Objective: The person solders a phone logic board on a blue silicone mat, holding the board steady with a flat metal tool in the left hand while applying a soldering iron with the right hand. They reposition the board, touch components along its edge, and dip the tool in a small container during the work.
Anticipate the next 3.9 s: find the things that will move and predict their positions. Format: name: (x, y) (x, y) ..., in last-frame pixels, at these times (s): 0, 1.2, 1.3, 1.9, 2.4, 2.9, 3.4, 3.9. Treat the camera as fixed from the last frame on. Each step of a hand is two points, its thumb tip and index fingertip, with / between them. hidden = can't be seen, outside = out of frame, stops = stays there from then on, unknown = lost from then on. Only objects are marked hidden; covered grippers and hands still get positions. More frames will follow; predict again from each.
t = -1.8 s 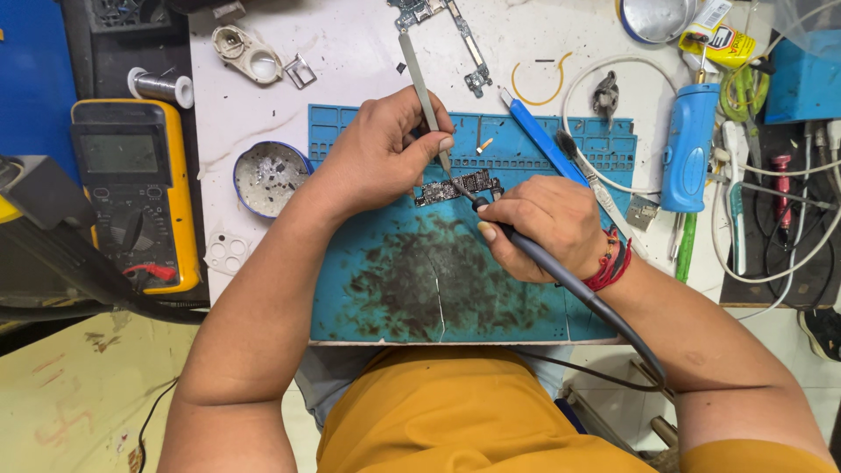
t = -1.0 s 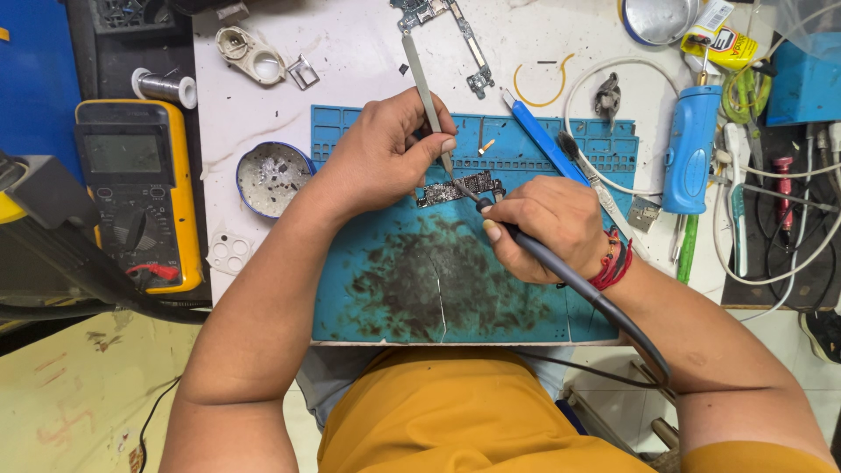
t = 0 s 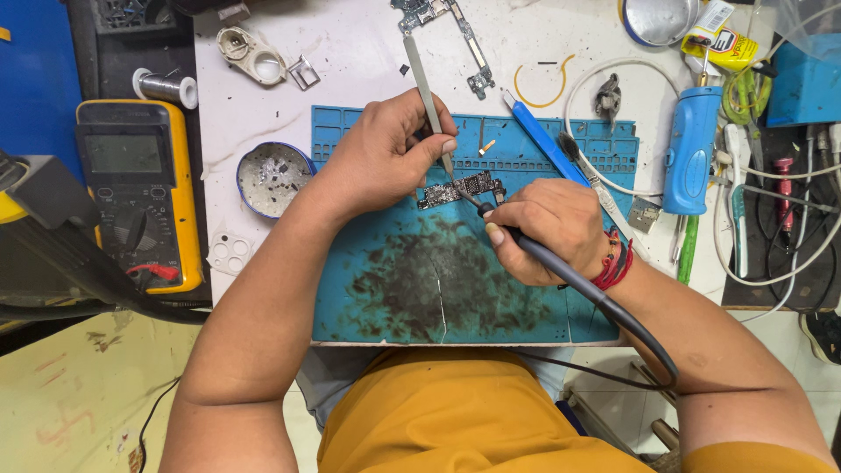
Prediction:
grey corded soldering iron: (540, 254) (539, 249) (540, 248) (565, 221) (518, 233) (576, 229) (554, 230) (558, 226)
right hand: (495, 222)/(496, 216) (493, 219)/(495, 213) (494, 219)/(495, 213) (513, 197)/(514, 190) (486, 207)/(485, 192) (515, 208)/(517, 191) (492, 216)/(494, 204) (492, 214)/(497, 200)

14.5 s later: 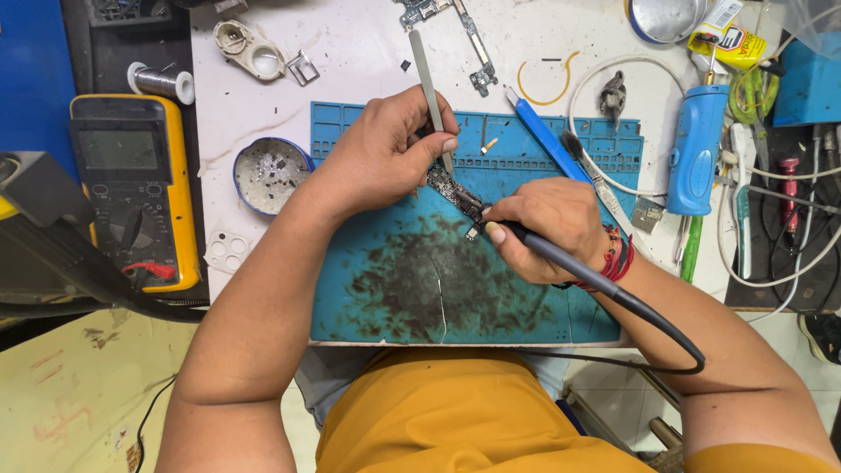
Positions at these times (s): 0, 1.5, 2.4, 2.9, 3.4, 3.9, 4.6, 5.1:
grey corded soldering iron: (541, 247) (563, 225) (550, 248) (554, 246) (557, 244) (554, 240) (552, 242) (559, 221)
right hand: (493, 225)/(495, 218) (525, 201)/(539, 189) (500, 225)/(505, 223) (506, 224)/(512, 222) (501, 221)/(514, 221) (499, 218)/(511, 218) (500, 220)/(513, 220) (521, 178)/(538, 195)

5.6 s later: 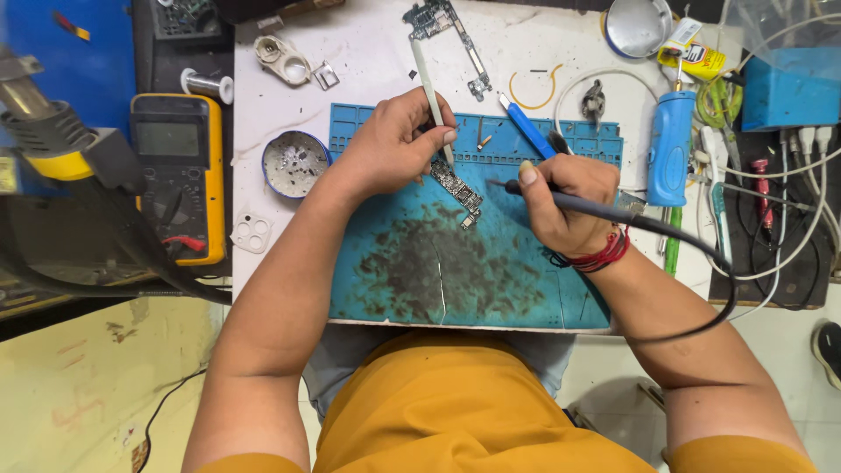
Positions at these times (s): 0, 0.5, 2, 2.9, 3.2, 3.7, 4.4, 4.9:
flat metal tweezers: (434, 102) (362, 174) (391, 194) stops
grey corded soldering iron: (576, 204) (503, 231) (540, 231) stops
left hand: (453, 135)/(448, 127) (398, 177)/(391, 167) (427, 196)/(425, 192) stops
right hand: (529, 164)/(538, 182) (470, 210)/(471, 192) (489, 215)/(494, 211) stops

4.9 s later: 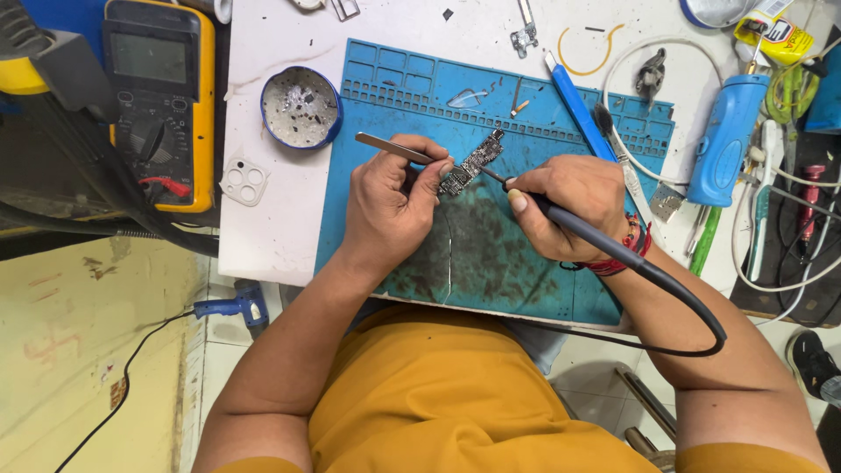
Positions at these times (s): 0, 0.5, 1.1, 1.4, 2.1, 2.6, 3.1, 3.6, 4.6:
grey corded soldering iron: (564, 218) (561, 210) (559, 201) (590, 201) (582, 203) stops
right hand: (514, 190)/(522, 190) (513, 176)/(510, 157) (514, 180)/(538, 132) (535, 180)/(534, 169) (520, 184)/(527, 186) stops

